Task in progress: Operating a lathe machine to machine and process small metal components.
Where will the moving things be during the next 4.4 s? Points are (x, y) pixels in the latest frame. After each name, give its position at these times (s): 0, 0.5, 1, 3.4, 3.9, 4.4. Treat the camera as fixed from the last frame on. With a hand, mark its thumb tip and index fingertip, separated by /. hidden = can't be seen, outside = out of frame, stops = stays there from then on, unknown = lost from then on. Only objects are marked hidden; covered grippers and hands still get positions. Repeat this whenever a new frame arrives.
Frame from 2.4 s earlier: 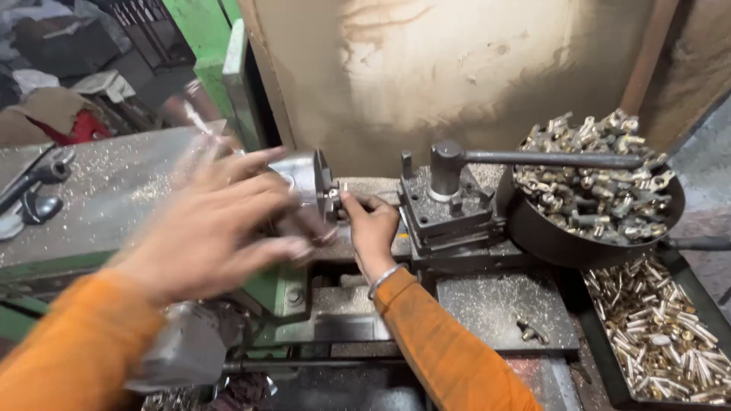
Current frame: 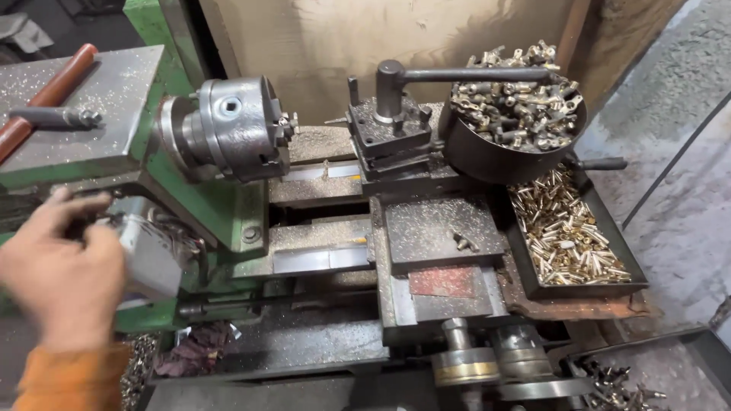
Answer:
carriage handwheel: (543, 386) (543, 386) (542, 391) (527, 383) (533, 394) (526, 392)
lathe carriage with tool post: (391, 135) (391, 135) (391, 135) (378, 115) (390, 160) (398, 172)
left hand: (120, 225)/(125, 203) (247, 319)/(218, 304) outside outside/(489, 403) outside/(462, 396) outside/(469, 401)

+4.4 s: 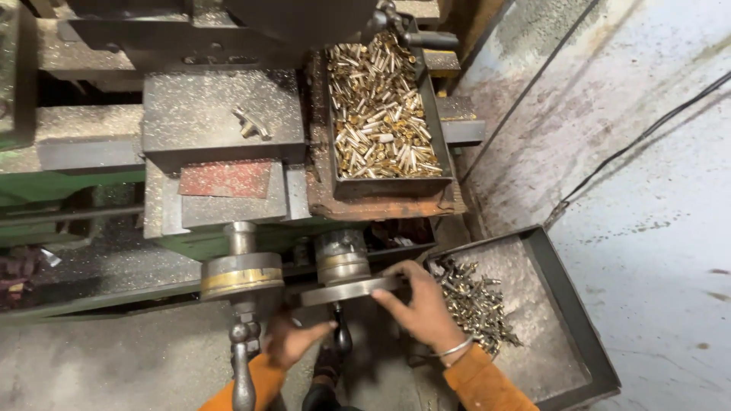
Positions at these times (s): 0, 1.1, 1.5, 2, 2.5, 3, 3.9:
carriage handwheel: (348, 290) (349, 291) (350, 291) (352, 286) (341, 294) (365, 282) (372, 296)
cross-slide crank with brass dial: (242, 280) (242, 280) (233, 286) (242, 277) (246, 278) (251, 279) (256, 289)
lathe carriage with tool post: (160, 14) (157, 6) outside outside outside outside outside
left hand: (334, 328)/(305, 303) (289, 325)/(278, 317) (243, 323)/(242, 323) (260, 326)/(263, 309) unknown
right hand: (374, 292)/(388, 274) (320, 306)/(356, 282) (296, 310)/(318, 293) (302, 311)/(317, 292) (347, 321)/(382, 269) (315, 360)/(313, 348) (303, 357)/(306, 345)

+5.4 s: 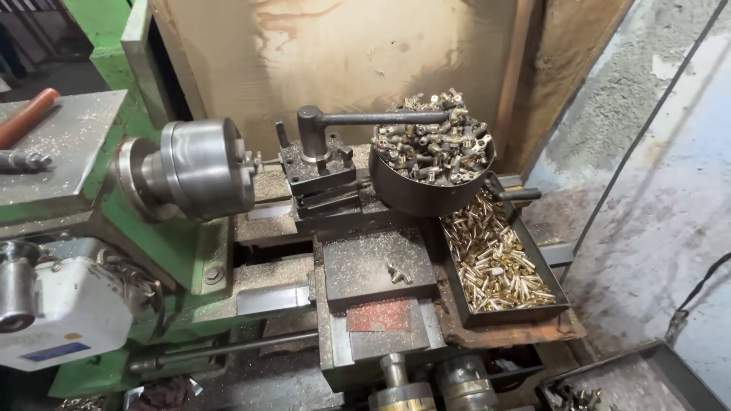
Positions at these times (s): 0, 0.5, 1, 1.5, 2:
small brass T-shaped fitting: (399, 274) (401, 264) (409, 280) (390, 354) (422, 370)

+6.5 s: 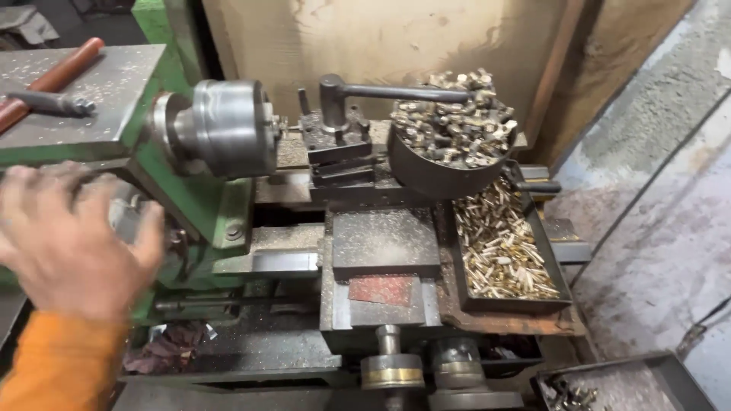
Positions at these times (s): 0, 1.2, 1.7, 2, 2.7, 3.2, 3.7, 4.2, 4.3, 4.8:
red-handled T chuck key: (34, 100) (34, 100) (34, 100) (38, 124) (195, 89) (186, 82) (181, 50) (193, 120) (191, 122) (198, 122)
steel lathe chuck: (232, 128) (205, 116) (213, 121) (209, 123) (217, 138) stops
metal switch lever: (74, 211) (30, 215) stops
small brass T-shaped fitting: (279, 124) (279, 124) (279, 124) (279, 124) (273, 129) (269, 133) (289, 160) (405, 264) stops
left hand: (145, 207)/(106, 188) (224, 150)/(223, 96) (239, 155)/(232, 119) (256, 161)/(235, 128) (188, 120)/(155, 72) (202, 122)/(171, 138) (233, 99)/(198, 63) (218, 60)/(161, 17) (220, 70)/(145, 6) (214, 73)/(140, 5)

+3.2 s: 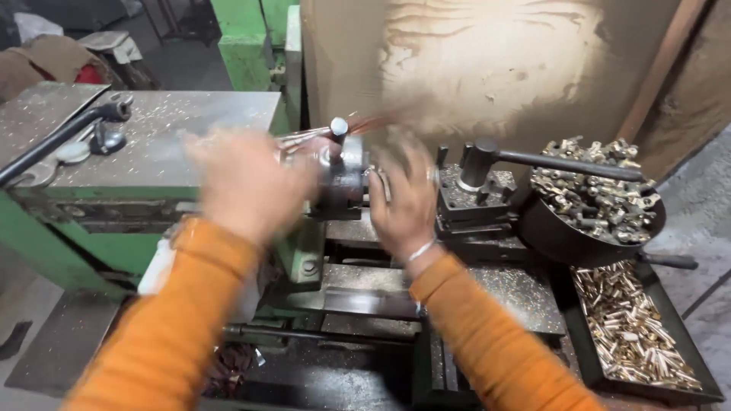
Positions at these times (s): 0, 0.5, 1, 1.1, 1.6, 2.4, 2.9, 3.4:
red-handled T chuck key: (338, 129) (343, 99) (312, 159) (309, 161) (316, 161) (313, 164) (351, 99) (310, 134)
small brass T-shaped fitting: (375, 175) (376, 196) (504, 320) stops
small brass T-shaped fitting: hidden hidden hidden hidden (612, 139) (369, 188) (356, 182) (358, 182)
left hand: (358, 173)/(315, 185) (390, 152)/(361, 114) (354, 105)/(307, 59) (353, 114)/(295, 49) (349, 117)/(292, 47) (350, 116)/(295, 45) (366, 154)/(354, 69) (225, 194)/(196, 140)
right hand: (373, 168)/(382, 144) (389, 192)/(379, 200) (542, 297)/(570, 282) (626, 216)/(652, 213) (627, 139)/(627, 129) (379, 184)/(379, 190) (364, 181)/(365, 180) (366, 182)/(365, 184)

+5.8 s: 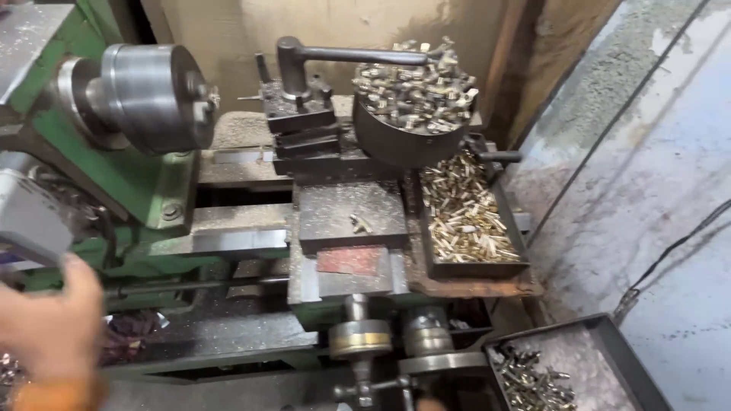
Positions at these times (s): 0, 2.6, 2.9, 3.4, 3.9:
carriage handwheel: (445, 363) (437, 364) (437, 371) (433, 376) (440, 377)
lathe carriage with tool post: (299, 108) (286, 104) (298, 111) (299, 128) (311, 155)
right hand: outside/(431, 384) (453, 377)/(459, 356) (427, 390)/(455, 356) (464, 382)/(467, 356) (484, 376)/(483, 363)

